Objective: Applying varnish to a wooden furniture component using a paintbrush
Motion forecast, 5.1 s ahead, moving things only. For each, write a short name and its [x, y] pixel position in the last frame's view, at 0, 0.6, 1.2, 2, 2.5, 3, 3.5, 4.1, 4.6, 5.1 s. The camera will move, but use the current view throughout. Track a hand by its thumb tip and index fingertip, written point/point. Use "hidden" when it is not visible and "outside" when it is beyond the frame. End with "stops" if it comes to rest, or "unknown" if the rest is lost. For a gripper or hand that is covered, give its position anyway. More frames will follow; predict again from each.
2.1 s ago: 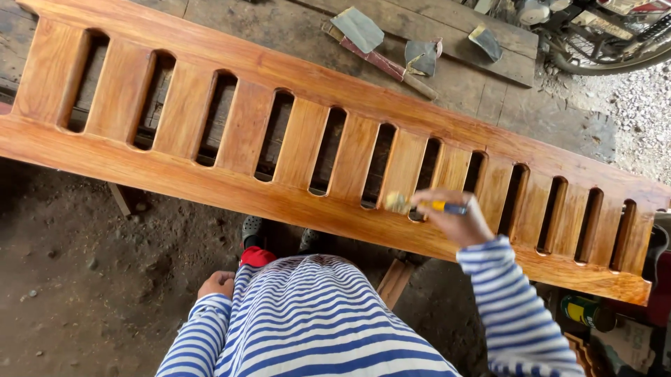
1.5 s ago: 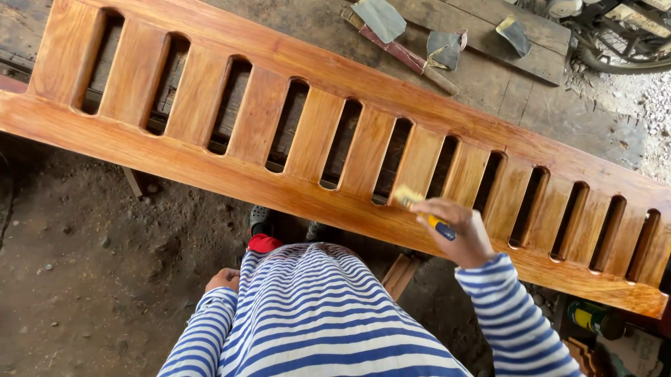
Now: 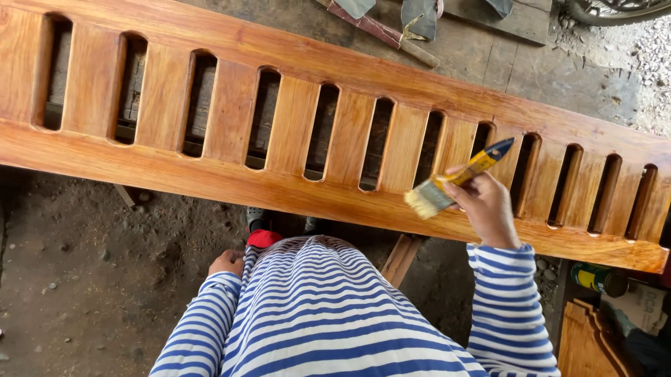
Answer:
paintbrush with yellow and blue handle: [459, 178] [483, 133] [489, 193] [455, 215] [484, 125] [482, 192] [424, 187] [403, 171] [389, 200] [350, 231]
left hand: [242, 260]/[242, 259] [243, 265]/[245, 262] [243, 256]/[245, 254] [244, 258]/[244, 257] [241, 260]/[243, 256] [247, 258]/[248, 255] [249, 256]/[251, 252] [245, 268]/[246, 263] [335, 225]/[346, 181] [346, 226]/[359, 215]
right hand: [445, 187]/[450, 175] [475, 139]/[480, 129] [472, 199]/[476, 189] [445, 221]/[442, 212] [474, 132]/[477, 123] [466, 200]/[469, 193] [415, 193]/[414, 183] [393, 176]/[393, 170] [380, 200]/[376, 192] [350, 227]/[349, 217]

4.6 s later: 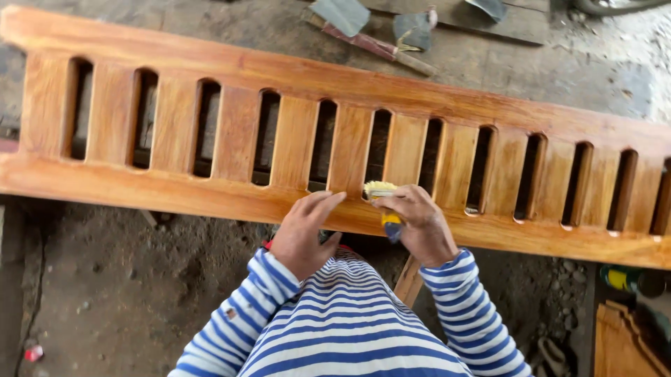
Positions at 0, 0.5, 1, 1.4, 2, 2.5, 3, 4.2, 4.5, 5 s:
paintbrush with yellow and blue handle: [388, 209] [351, 241] [384, 200] [440, 122] [442, 199] [443, 216] [430, 128] [403, 226] [415, 158] [372, 210]
left hand: [338, 236]/[344, 193] [348, 237]/[360, 225] [397, 225]/[406, 209] [446, 123]/[438, 132] [443, 194]/[442, 195] [455, 242]/[437, 230] [435, 138]/[440, 131] [409, 227]/[418, 224] [432, 173]/[432, 161] [392, 217]/[392, 203]
right hand: [380, 210]/[374, 202] [350, 237]/[348, 228] [411, 269]/[416, 263] [461, 296]/[461, 293] [429, 316]/[429, 314] [405, 313]/[407, 309] [417, 308]/[414, 307] [408, 310]/[409, 309] [417, 301]/[418, 298] [407, 314]/[409, 311]

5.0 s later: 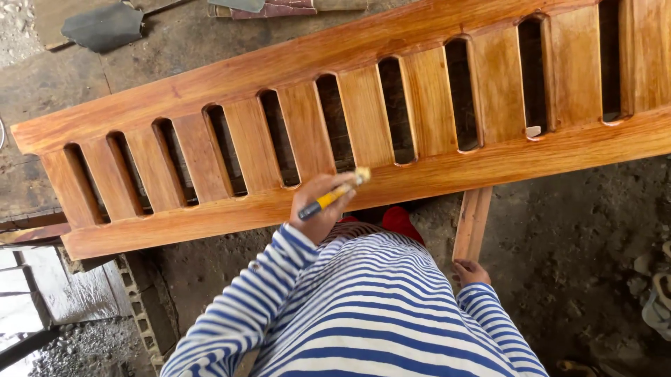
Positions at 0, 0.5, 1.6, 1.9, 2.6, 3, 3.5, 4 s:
paintbrush with yellow and blue handle: [333, 194] [318, 160] [294, 114] [321, 194] [329, 195] [257, 92] [318, 207] [282, 86]
left hand: [358, 193]/[353, 178] [346, 160]/[339, 149] [317, 115]/[302, 104] [337, 208]/[331, 197] [335, 206]/[335, 194] [274, 87]/[270, 80] [334, 226]/[332, 217] [304, 86]/[295, 80]
right hand: [453, 265]/[456, 260] [448, 251]/[451, 246] [452, 257]/[455, 252] [444, 258]/[448, 254] [426, 263]/[433, 262] [421, 267]/[423, 266] [406, 282]/[408, 279] [411, 276]/[414, 273]

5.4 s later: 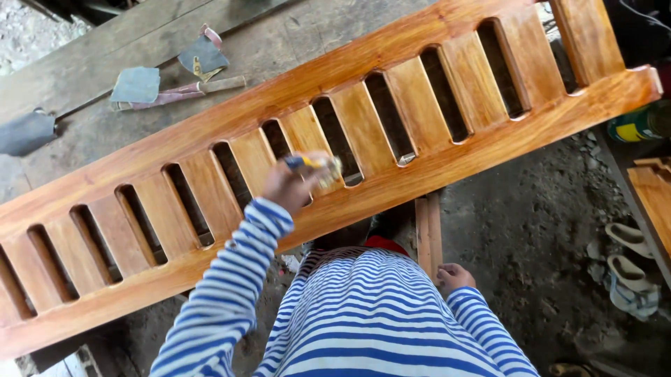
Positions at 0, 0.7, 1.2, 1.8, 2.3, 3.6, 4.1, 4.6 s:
paintbrush with yellow and blue handle: [312, 165] [332, 205] [284, 105] [347, 160] [352, 79] [409, 143] [299, 182] [322, 142]
left hand: [328, 173]/[322, 160] [354, 212]/[348, 200] [291, 98]/[289, 84] [370, 166]/[365, 158] [365, 79]/[357, 66] [426, 153]/[411, 141] [319, 185]/[308, 188] [327, 168]/[324, 160]
right hand: [434, 272]/[438, 269] [439, 261]/[443, 257] [460, 262]/[458, 262] [445, 245]/[448, 242] [453, 266]/[456, 263] [450, 247]/[450, 244] [450, 236]/[453, 233] [444, 235]/[445, 231]

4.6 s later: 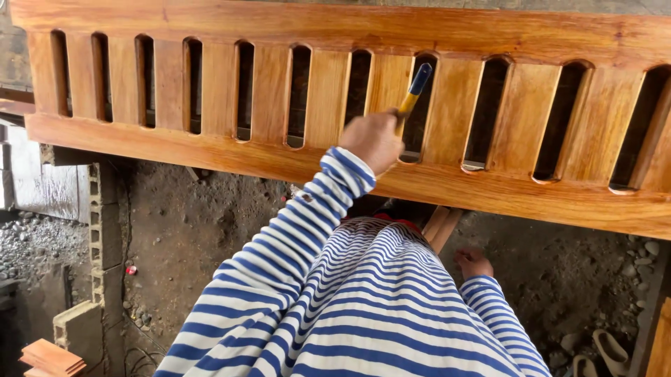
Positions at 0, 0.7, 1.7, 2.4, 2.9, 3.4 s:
paintbrush with yellow and blue handle: [405, 108] [335, 120] [264, 108] [327, 148] [316, 45] [305, 175]
left hand: [393, 137]/[395, 127] [345, 135]/[330, 129] [281, 120]/[276, 104] [327, 143]/[341, 138] [333, 53]/[325, 42] [309, 180]/[323, 173]
right hand: [453, 256]/[456, 253] [460, 256]/[464, 254] [408, 257]/[414, 254] [378, 281]/[380, 283] [374, 277]/[381, 278] [370, 277]/[378, 276]

